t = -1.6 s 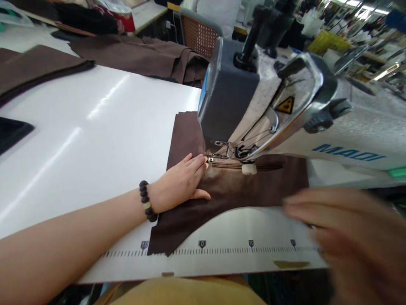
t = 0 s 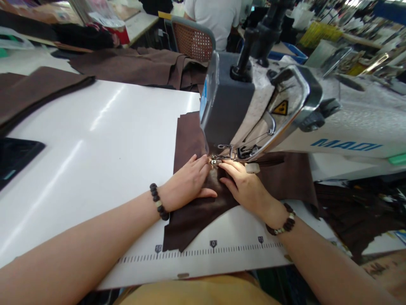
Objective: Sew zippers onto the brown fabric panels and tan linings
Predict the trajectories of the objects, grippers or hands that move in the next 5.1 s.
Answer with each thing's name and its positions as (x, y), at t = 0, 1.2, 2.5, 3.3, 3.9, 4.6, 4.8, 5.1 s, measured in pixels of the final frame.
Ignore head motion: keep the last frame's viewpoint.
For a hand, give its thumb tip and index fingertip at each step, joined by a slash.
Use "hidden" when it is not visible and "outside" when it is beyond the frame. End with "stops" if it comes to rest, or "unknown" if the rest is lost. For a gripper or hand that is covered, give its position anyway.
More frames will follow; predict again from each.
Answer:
left hand: (218, 197)/(214, 167) (217, 197)/(212, 173) (217, 197)/(213, 172) (217, 198)/(213, 169) (215, 198)/(214, 172) (216, 191)/(217, 169) stops

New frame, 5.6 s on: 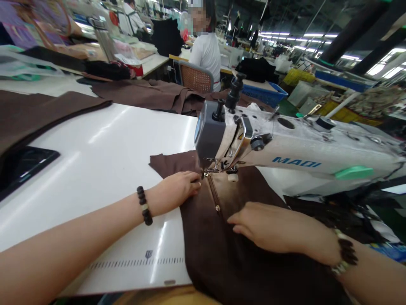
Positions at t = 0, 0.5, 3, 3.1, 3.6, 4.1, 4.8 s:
brown fabric panel with zipper and tan lining: (228, 222) (221, 225) (231, 243) (238, 266) (243, 238) (243, 240) (230, 233)
left hand: (199, 191)/(200, 187) (205, 204)/(208, 187) outside (207, 301)/(218, 290) (208, 282)/(212, 262) (215, 296)/(203, 303) (208, 293)/(199, 292)
right hand: (234, 221)/(228, 219) (213, 197)/(208, 181) (238, 299)/(219, 245) outside/(230, 266) (267, 281)/(244, 269) (272, 296)/(243, 275) (248, 294)/(233, 254)

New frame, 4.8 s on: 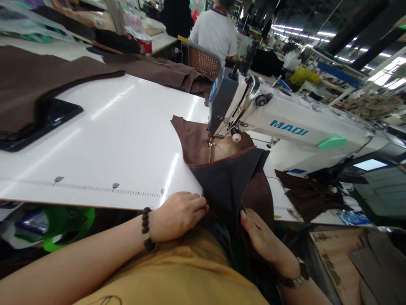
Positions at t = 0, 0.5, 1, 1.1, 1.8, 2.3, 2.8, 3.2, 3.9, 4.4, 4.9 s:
brown fabric panel with zipper and tan lining: (228, 180) (229, 188) (222, 193) (221, 192) (220, 189) (219, 187) (218, 178) (216, 174) (216, 170) (217, 170) (216, 164)
left hand: (210, 210)/(202, 215) (204, 211)/(195, 213) (200, 206)/(208, 188) (199, 214)/(207, 188) (209, 219)/(210, 194) (209, 217)/(210, 192) (207, 205)/(209, 183) (207, 190)/(209, 172) (205, 183)/(210, 165) (204, 189)/(211, 174) (204, 180)/(211, 166)
right hand: (239, 212)/(228, 200) (228, 224)/(215, 199) (213, 235)/(202, 216) (216, 228)/(202, 216) (220, 180)/(211, 169) (220, 179)/(213, 168) (216, 169)/(212, 158) (214, 159)/(212, 149) (217, 164)/(215, 151) (217, 171)/(212, 158) (217, 165)/(212, 152)

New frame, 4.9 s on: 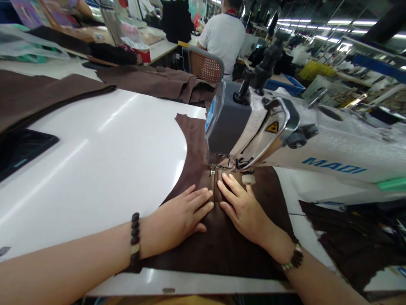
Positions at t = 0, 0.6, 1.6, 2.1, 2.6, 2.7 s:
brown fabric panel with zipper and tan lining: (222, 201) (222, 188) (219, 174) stops
left hand: (206, 227)/(215, 206) (211, 221)/(216, 192) (211, 198)/(216, 178) (211, 196)/(217, 177) (210, 194)/(216, 177) (203, 187)/(211, 177)
right hand: (223, 202)/(217, 183) (222, 191)/(218, 175) (224, 179)/(218, 183) (224, 179)/(220, 183) (224, 177)/(220, 181) (223, 184)/(220, 179)

